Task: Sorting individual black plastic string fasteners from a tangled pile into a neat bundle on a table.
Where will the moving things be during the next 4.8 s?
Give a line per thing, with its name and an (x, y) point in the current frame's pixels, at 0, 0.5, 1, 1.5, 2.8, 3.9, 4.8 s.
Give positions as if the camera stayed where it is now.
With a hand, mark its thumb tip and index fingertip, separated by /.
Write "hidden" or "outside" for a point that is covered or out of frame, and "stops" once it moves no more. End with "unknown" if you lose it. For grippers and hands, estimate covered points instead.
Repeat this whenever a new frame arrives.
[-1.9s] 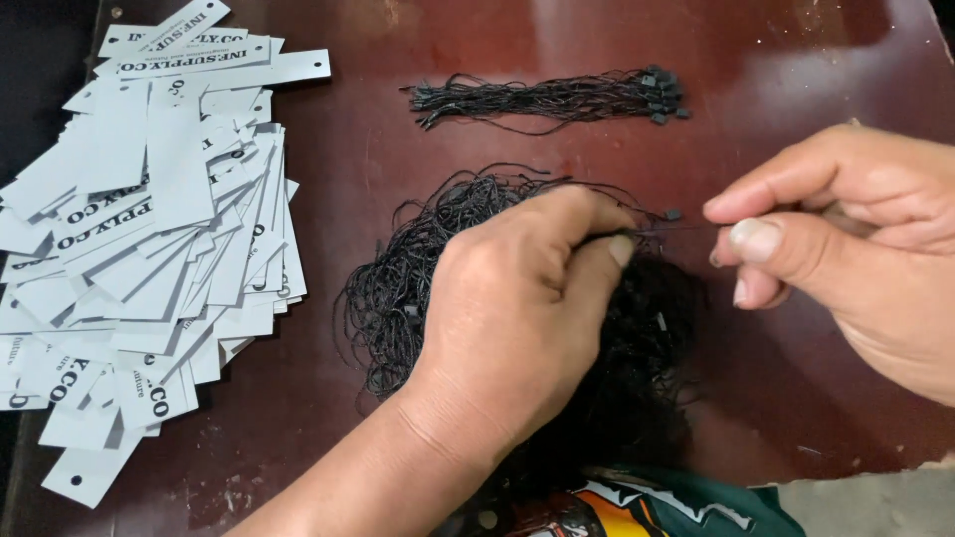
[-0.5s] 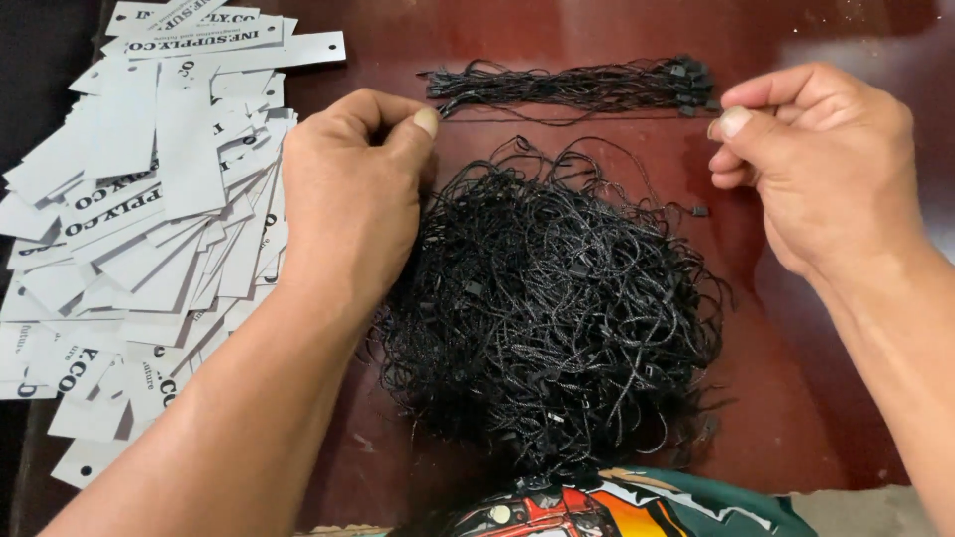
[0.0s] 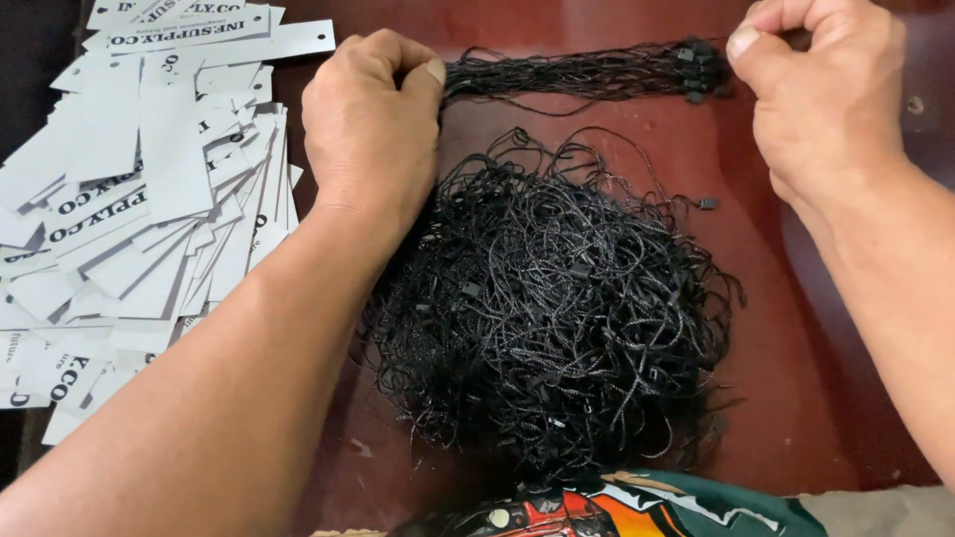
left hand: (428, 65)/(437, 82) (430, 74)/(438, 83) (412, 50)/(410, 39) (524, 107)/(490, 58) (466, 47)/(451, 61) (475, 42)/(442, 62) (422, 143)/(435, 82)
right hand: (739, 44)/(737, 48) (735, 55)/(719, 58) (763, 47)/(758, 14) (649, 111)/(640, 34) (676, 53)/(664, 44) (678, 47)/(668, 31) (822, 65)/(863, 0)

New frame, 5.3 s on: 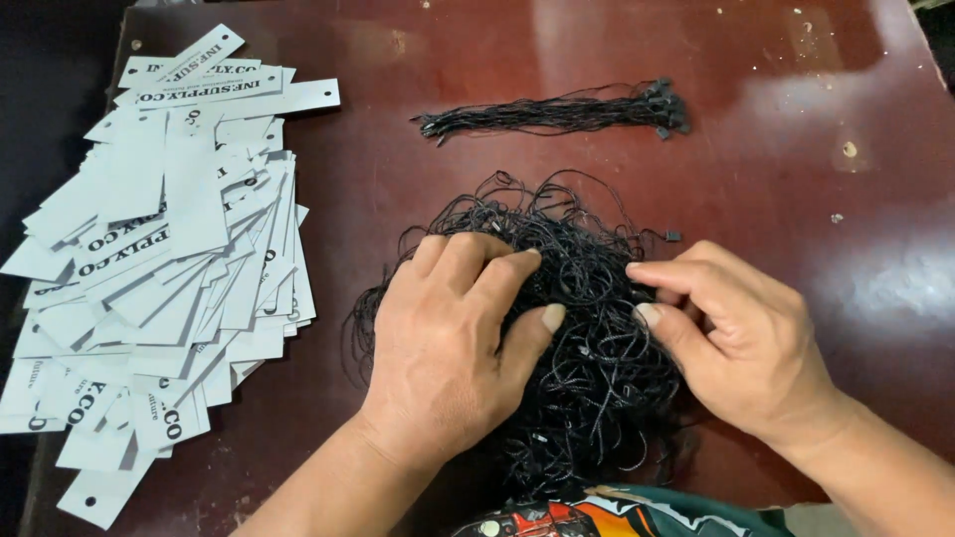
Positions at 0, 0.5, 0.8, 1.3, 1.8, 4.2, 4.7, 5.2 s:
black string fastener: hidden hidden (643, 284) (667, 273) (643, 296) (763, 216) (849, 227) (716, 125)
left hand: (556, 302)/(534, 259) (550, 299)/(526, 256) (517, 276)/(507, 289) (492, 282)/(491, 294) (489, 280)/(488, 294) (553, 281)/(558, 331) (730, 362)/(583, 159) (528, 175)/(554, 200)
right hand: (646, 304)/(634, 273) (657, 299)/(645, 286) (664, 287)/(650, 278) (705, 265)/(693, 245) (676, 319)/(653, 300) unknown

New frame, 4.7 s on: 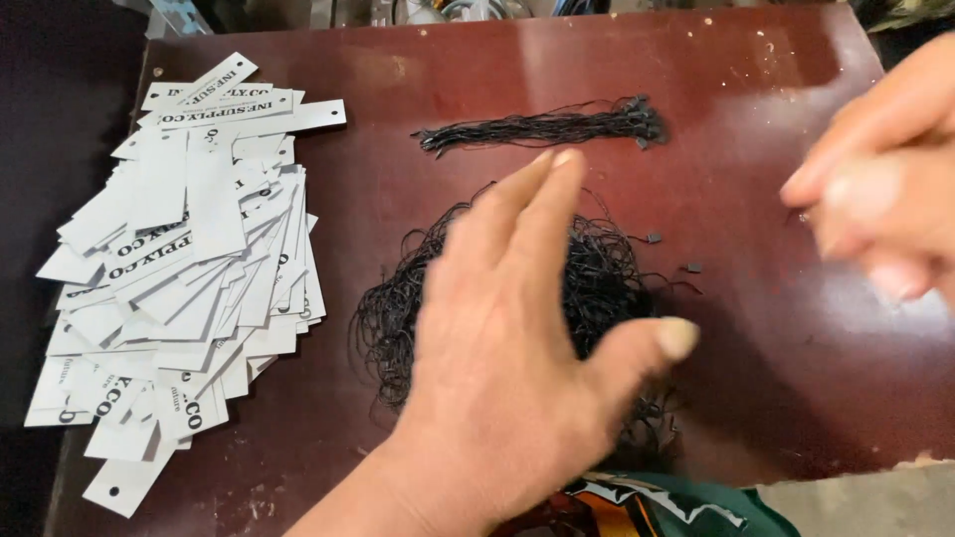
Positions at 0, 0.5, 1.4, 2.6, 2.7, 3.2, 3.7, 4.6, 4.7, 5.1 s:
black string fastener: (800, 218) (679, 132) (548, 135) (555, 131) (555, 135) (552, 141) (555, 115) stops
left hand: (685, 317)/(564, 159) (519, 177)/(542, 198) (432, 144)/(442, 154) (432, 149)/(437, 155) (432, 150)/(437, 156) (428, 154)/(433, 162) (431, 125)/(433, 153) (422, 134)/(433, 144) (419, 135)/(433, 143) (421, 134)/(434, 136)
right hand: (837, 173)/(790, 196) (849, 95)/(826, 88) (663, 114)/(668, 102) (679, 104)/(686, 102) (678, 106)/(685, 103) (682, 120)/(684, 117) (680, 100)/(684, 99) (671, 109)/(663, 114) (669, 108)/(661, 113) (678, 99)/(659, 103)

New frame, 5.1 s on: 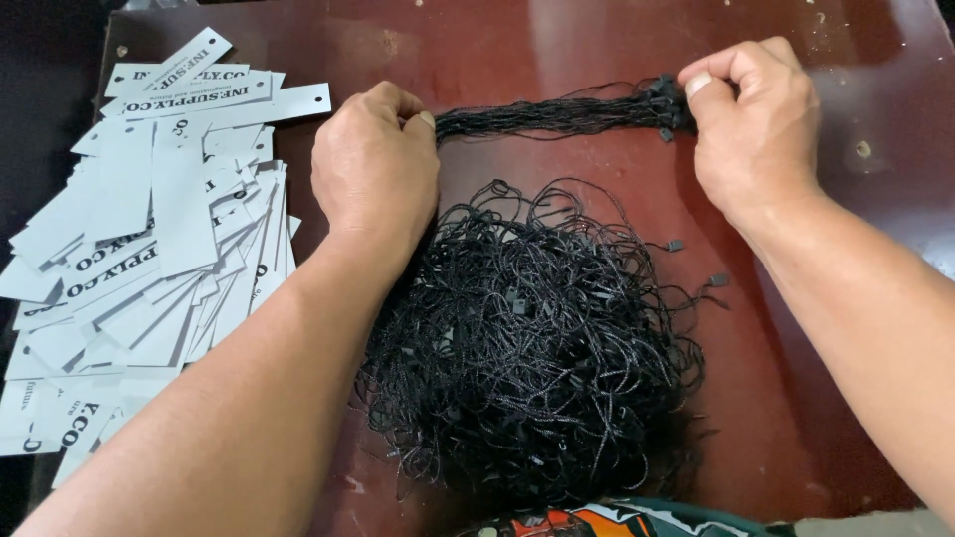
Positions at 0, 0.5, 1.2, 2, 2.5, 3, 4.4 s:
black string fastener: hidden hidden (638, 300) (704, 252) (784, 154) (586, 95) (555, 107)
left hand: (410, 123)/(425, 124) (377, 146)/(386, 116) (490, 310)/(512, 289) (705, 288)/(706, 254) (574, 238)/(582, 257) (451, 124)/(439, 159) (421, 125)/(423, 129)
right hand: (706, 79)/(684, 83) (784, 97)/(780, 74) (662, 308)/(643, 293) (711, 207)/(716, 183) outside (718, 68)/(739, 63) (690, 91)/(676, 83)

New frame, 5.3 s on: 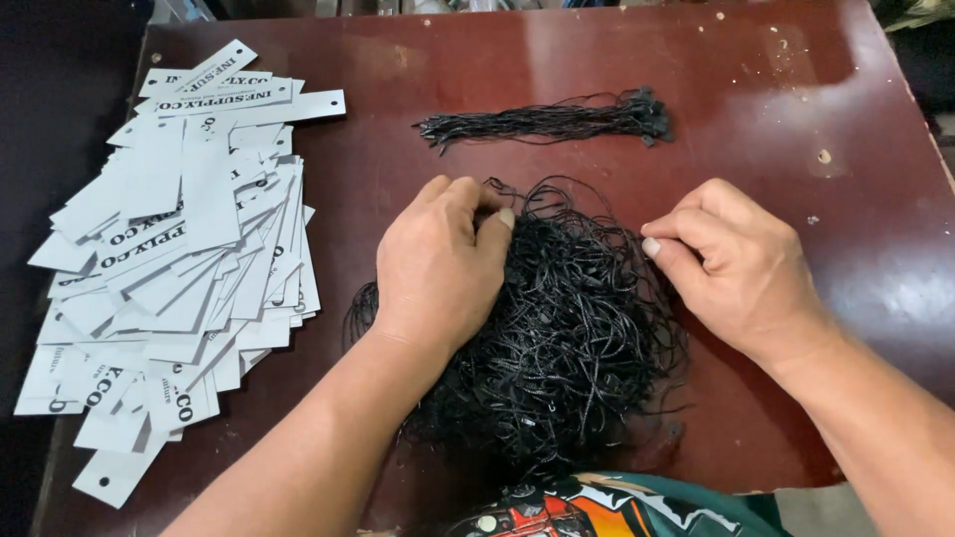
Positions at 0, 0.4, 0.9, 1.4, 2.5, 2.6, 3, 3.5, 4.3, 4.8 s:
black string fastener: (636, 239) (651, 231) (659, 176) (698, 94) (560, 118) (560, 120) (561, 124) (554, 119) (547, 105) (547, 108)
left hand: (504, 213)/(501, 217) (507, 205)/(501, 215) (652, 204)/(650, 213) (526, 185)/(526, 222) (439, 125)/(430, 161) (439, 126)/(430, 161) (440, 131)/(429, 164) (432, 128)/(428, 157) (428, 114)/(416, 138) (415, 121)/(410, 134)
right hand: (655, 235)/(647, 231) (676, 215)/(686, 227) (684, 147)/(695, 115) (843, 28)/(846, 44) (693, 106)/(693, 108) (694, 107)/(693, 107) (694, 108)/(695, 106) (686, 108)/(683, 109) (673, 96)/(665, 95) (675, 95)/(661, 90)

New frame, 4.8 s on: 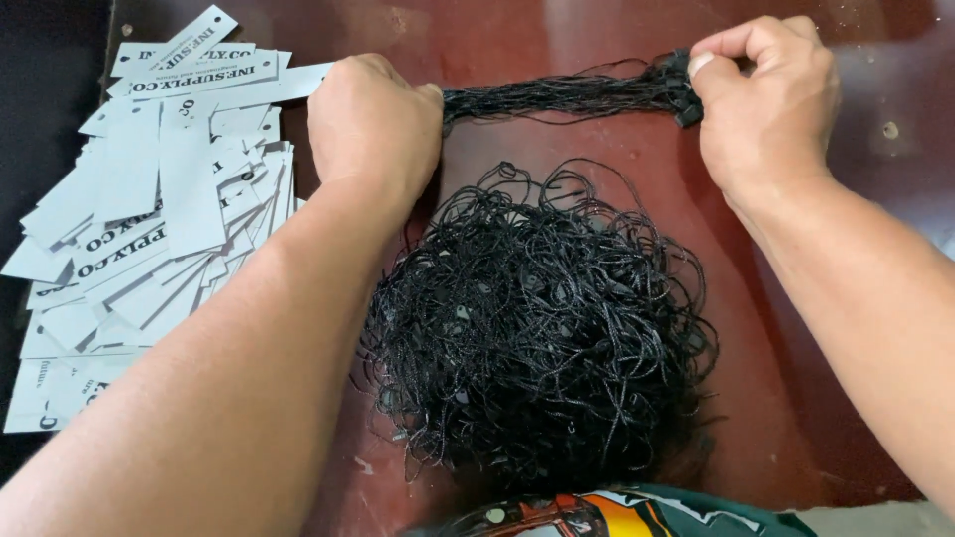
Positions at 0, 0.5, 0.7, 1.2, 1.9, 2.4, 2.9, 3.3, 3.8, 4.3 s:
black string fastener: hidden hidden hidden hidden (647, 249) (666, 252) (683, 279) (688, 285) (713, 279) (757, 239)
left hand: (416, 102)/(412, 115) (424, 139)/(423, 141) (512, 212)/(517, 213) (520, 232)/(515, 237) (526, 235)/(510, 258) (526, 238)/(511, 257) (528, 237)/(513, 257) (607, 254)/(568, 211) (640, 336)/(616, 303) (630, 345)/(598, 305)
right hand: (713, 63)/(698, 58) (749, 187)/(733, 178) (722, 227)/(704, 212) (689, 252)/(674, 214) (667, 256)/(660, 250) (702, 247)/(678, 241) (716, 289)/(692, 276) (711, 310)/(690, 288) (749, 295)/(724, 262) (918, 203)/(905, 171)

